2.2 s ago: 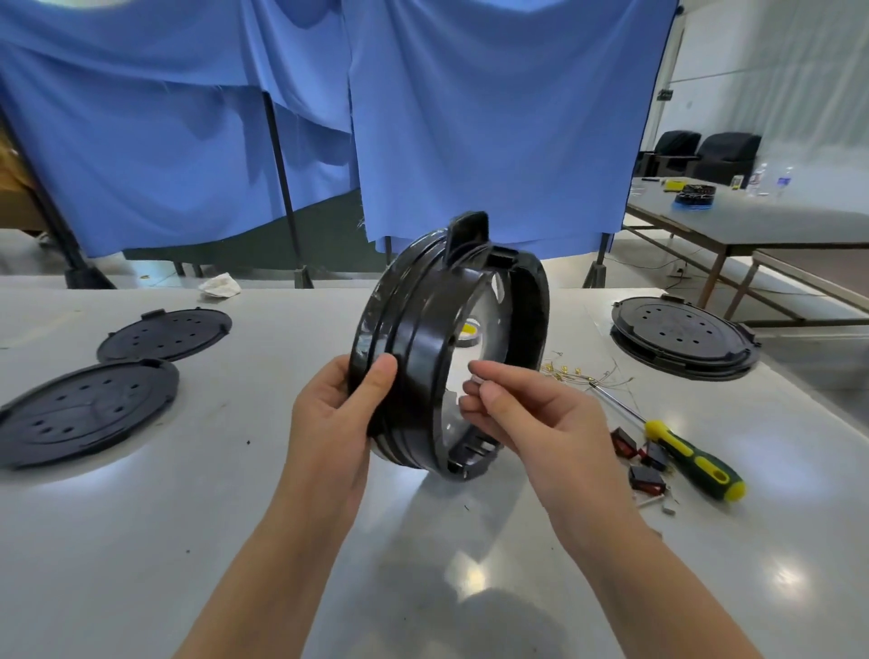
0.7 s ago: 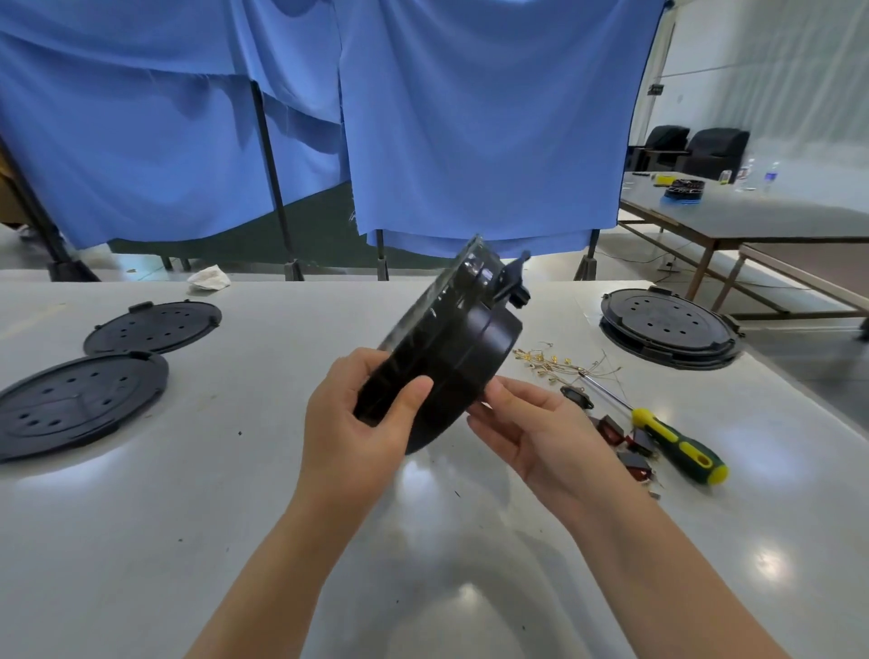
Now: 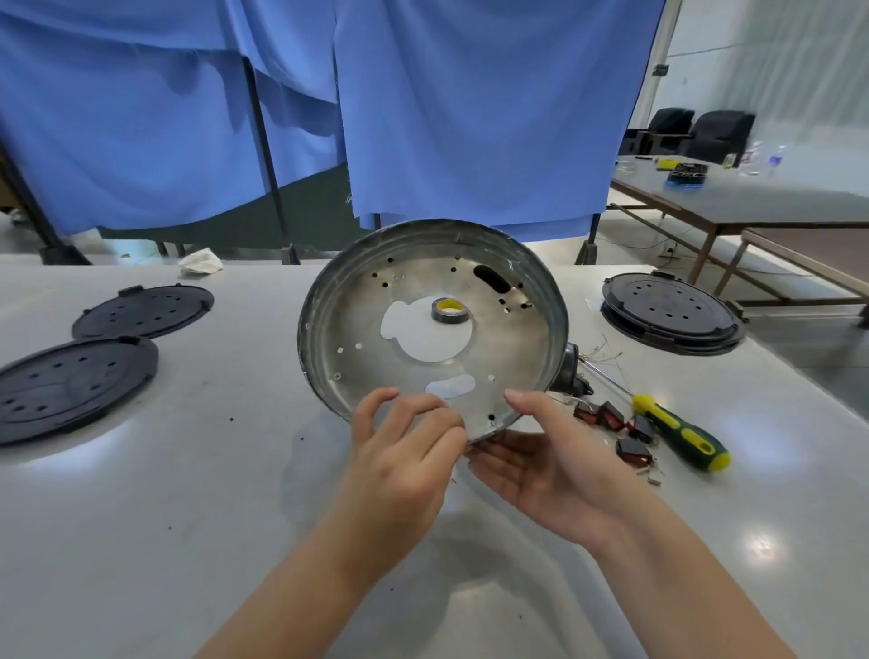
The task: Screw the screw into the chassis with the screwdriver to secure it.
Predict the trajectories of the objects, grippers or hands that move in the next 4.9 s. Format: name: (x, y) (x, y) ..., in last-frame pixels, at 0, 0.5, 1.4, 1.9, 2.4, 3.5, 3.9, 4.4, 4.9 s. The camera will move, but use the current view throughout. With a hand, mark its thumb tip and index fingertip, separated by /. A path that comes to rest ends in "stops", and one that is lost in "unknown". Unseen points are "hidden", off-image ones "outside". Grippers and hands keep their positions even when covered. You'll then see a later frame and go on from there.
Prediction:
round black chassis with metal plate: (433, 330) (478, 307) (453, 315) (445, 315) (445, 322) (438, 327) (441, 334) (448, 336) (454, 336)
long silver screw: (606, 469) (606, 469) (606, 469) (606, 469) hidden (515, 411) (458, 429) hidden hidden
left hand: (437, 428)/(446, 442) (416, 401)/(341, 366) (467, 457)/(482, 425) (468, 465)/(491, 424) (462, 450)/(498, 427) (444, 449)/(466, 425) (449, 450)/(469, 430) (452, 454)/(471, 436) (458, 461)/(475, 436)
right hand: (505, 396)/(466, 420) (507, 403)/(474, 398) (477, 443)/(446, 435) (474, 445)/(457, 446) (491, 441)/(472, 454) (520, 423)/(529, 421) (456, 416)/(464, 423) (447, 442)/(470, 436) (439, 428)/(470, 436)

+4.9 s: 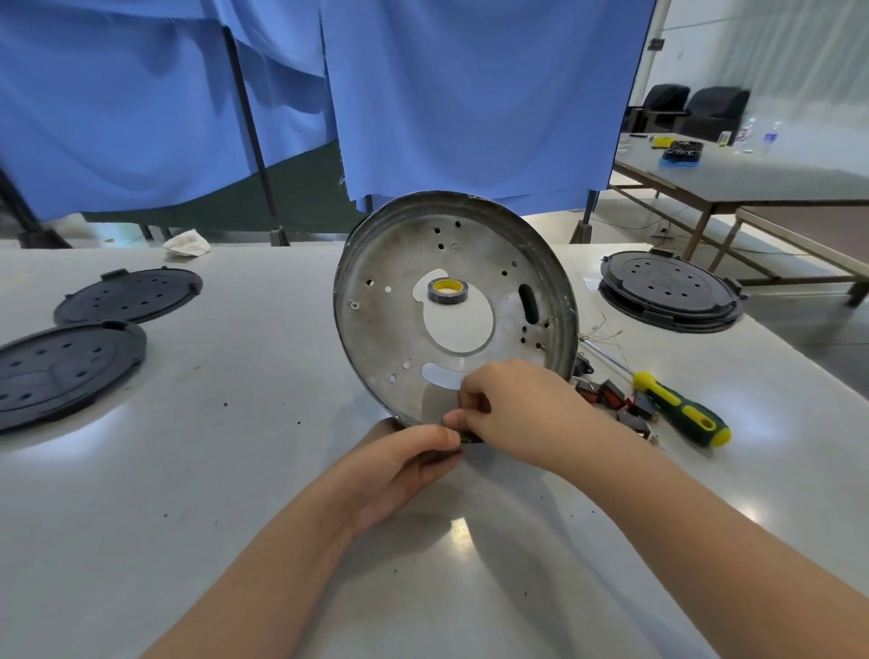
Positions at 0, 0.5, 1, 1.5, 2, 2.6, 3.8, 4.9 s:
round black chassis with metal plate: (455, 314) (457, 317) (433, 310) (418, 309) (418, 310) (427, 318) (428, 338) (462, 382)
green and yellow screwdriver: (661, 397) (661, 397) (661, 397) (679, 392) (762, 304) (625, 254) (488, 251) (512, 274)
left hand: (461, 441)/(477, 416) (459, 440)/(479, 423) (447, 432)/(472, 411) (440, 428)/(463, 412) (440, 430)/(458, 411) (441, 432)/(465, 424) (452, 427)/(463, 420) (462, 453)/(475, 469)
right hand: (440, 409)/(472, 416) (450, 420)/(494, 402) (638, 351)/(642, 331) (682, 419)/(691, 414) (690, 301)/(723, 263) (585, 254)/(612, 190) (505, 242)/(498, 172) (457, 201)/(453, 233)

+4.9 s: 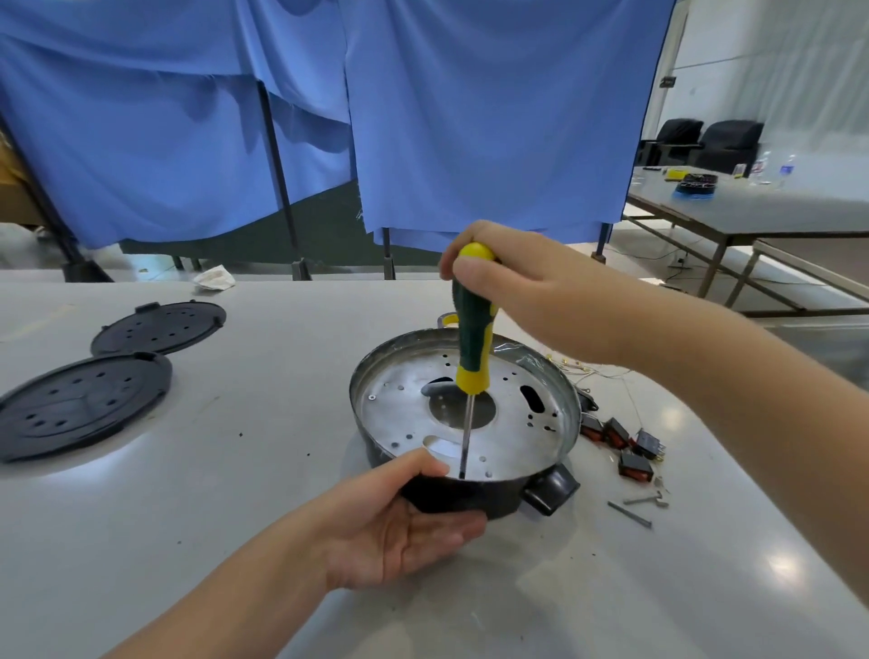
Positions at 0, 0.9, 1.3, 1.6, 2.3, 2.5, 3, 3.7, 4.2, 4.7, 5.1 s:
green and yellow screwdriver: (474, 348) (483, 365) (467, 353) (471, 358) (455, 353) (460, 359) (476, 359) (472, 371) (451, 366) (478, 367) (479, 357)
left hand: (459, 491)/(475, 507) (462, 445)/(428, 441) (479, 437)/(474, 433) (468, 436)/(488, 425) (465, 427)/(468, 429) (462, 430)/(481, 427) (486, 431)/(472, 433) (469, 434)/(483, 427) (457, 429)/(479, 428) (471, 428)/(492, 434) (478, 425)/(497, 425)
right hand: (451, 259)/(450, 284) (419, 286)/(518, 296) (473, 288)/(428, 246) (431, 307)/(467, 275) (472, 281)/(422, 252) (444, 296)/(443, 276) (432, 270)/(504, 273) (426, 264)/(508, 278) (440, 286)/(409, 288) (440, 269)/(504, 279) (441, 253)/(499, 279)

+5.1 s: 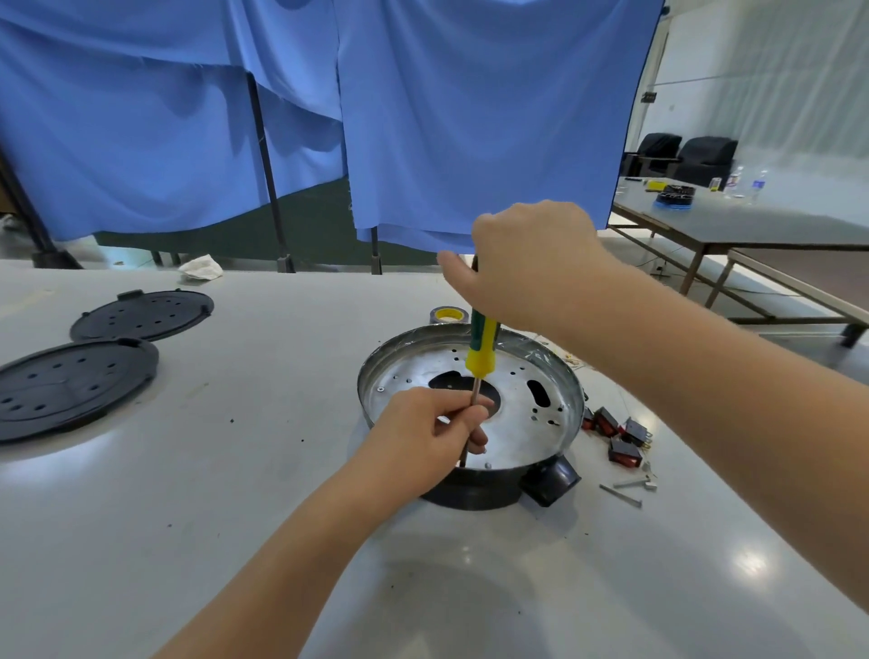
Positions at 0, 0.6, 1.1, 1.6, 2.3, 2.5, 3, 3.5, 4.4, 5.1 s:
round black chassis with metal plate: (471, 412) (471, 412) (468, 410) (468, 410) (468, 411) (468, 410) (466, 410) (457, 401) (464, 422) (449, 421)
green and yellow screwdriver: (483, 336) (485, 338) (474, 339) (473, 338) (458, 340) (478, 341) (570, 298) (652, 399) (676, 444) (675, 446)
left hand: (478, 407)/(497, 406) (480, 405)/(498, 406) (491, 464)/(466, 433) (490, 465)/(464, 432) (488, 460)/(470, 434) (485, 458)/(463, 442) (476, 494)/(460, 442) (523, 489)/(500, 409) (507, 511)/(519, 424) (519, 490)/(512, 404)
right hand: (447, 235)/(503, 261) (447, 264)/(472, 278) (440, 249)/(475, 268) (465, 254)/(464, 269) (436, 259)/(446, 274) (440, 253)/(484, 268) (586, 223)/(610, 273) (660, 415)/(629, 412) (666, 447)/(674, 435) (646, 467)/(659, 449)

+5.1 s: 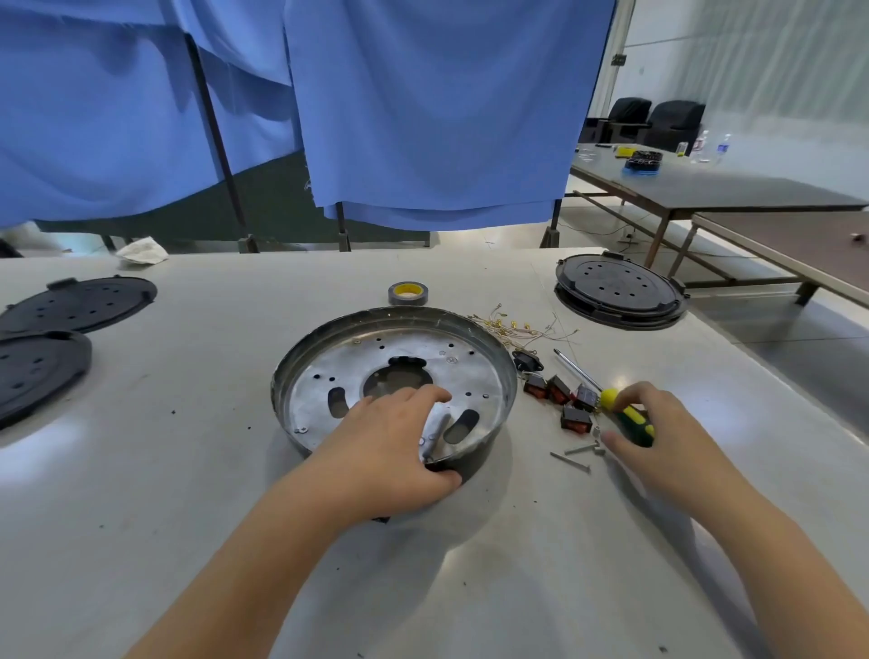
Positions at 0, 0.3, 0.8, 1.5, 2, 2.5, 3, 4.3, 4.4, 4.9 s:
round black chassis with metal plate: (394, 399) (393, 399) (396, 398) (395, 395) (410, 357) (430, 339) (397, 348) (377, 329) (375, 330) (364, 328)
small silver nut: (599, 451) hidden hidden hidden hidden hidden hidden (382, 344) (372, 345) hidden
left hand: (466, 464)/(460, 379) (455, 468)/(460, 381) (434, 501)/(419, 474) (429, 478)/(408, 476) (435, 441)/(417, 465) (445, 463)/(467, 424) (462, 446)/(450, 427) (327, 316)/(359, 319) (322, 319)/(353, 319) (316, 322)/(348, 330)
right hand: (596, 432)/(608, 414) (590, 456)/(591, 452) (595, 456)/(596, 455) (527, 381)/(514, 394) (498, 398)/(469, 387) (518, 383)/(510, 381) (504, 364)/(456, 356) (393, 342)/(382, 347) (384, 343)/(373, 349) (360, 348)/(367, 353)

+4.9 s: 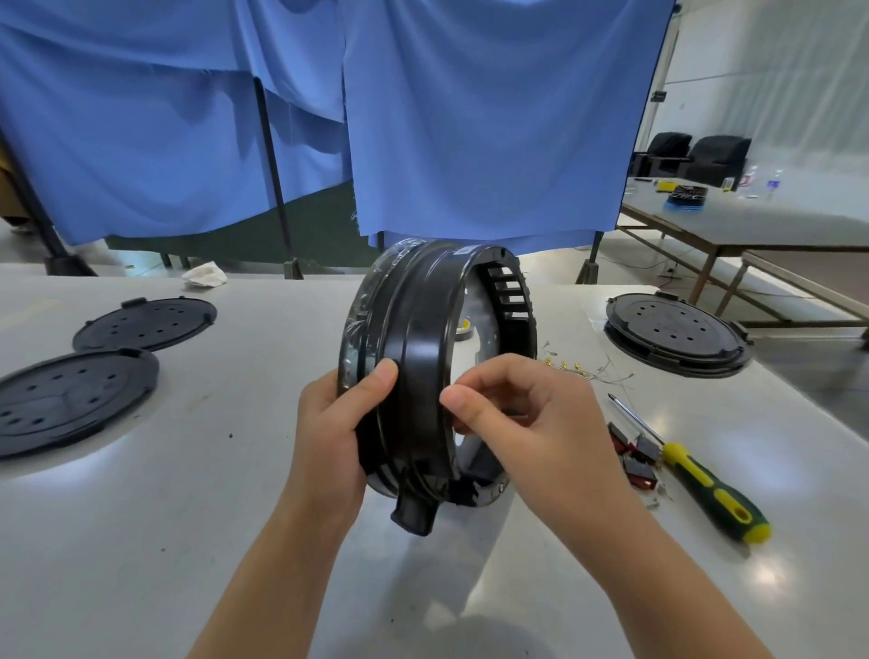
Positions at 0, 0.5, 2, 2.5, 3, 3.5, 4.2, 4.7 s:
round black chassis with metal plate: (437, 374) (441, 348) (461, 445) (488, 429) (479, 378) (478, 389) (455, 378) (483, 392)
long silver screw: (637, 524) (637, 524) (637, 524) (637, 524) (637, 524) (637, 524) (621, 516) (598, 485)
left hand: (391, 365)/(422, 374) (440, 373)/(451, 366) (418, 563)/(398, 558) (446, 489)/(455, 505) (440, 508)/(449, 488) (433, 489)/(449, 474) (418, 485)/(426, 468) (424, 485)/(432, 462)
right hand: (437, 396)/(445, 402) (488, 410)/(473, 416) (500, 488)/(487, 546) (466, 493)/(448, 523) (475, 515)/(460, 528) (488, 507)/(459, 537) (658, 527)/(628, 530) (619, 481)/(609, 483)

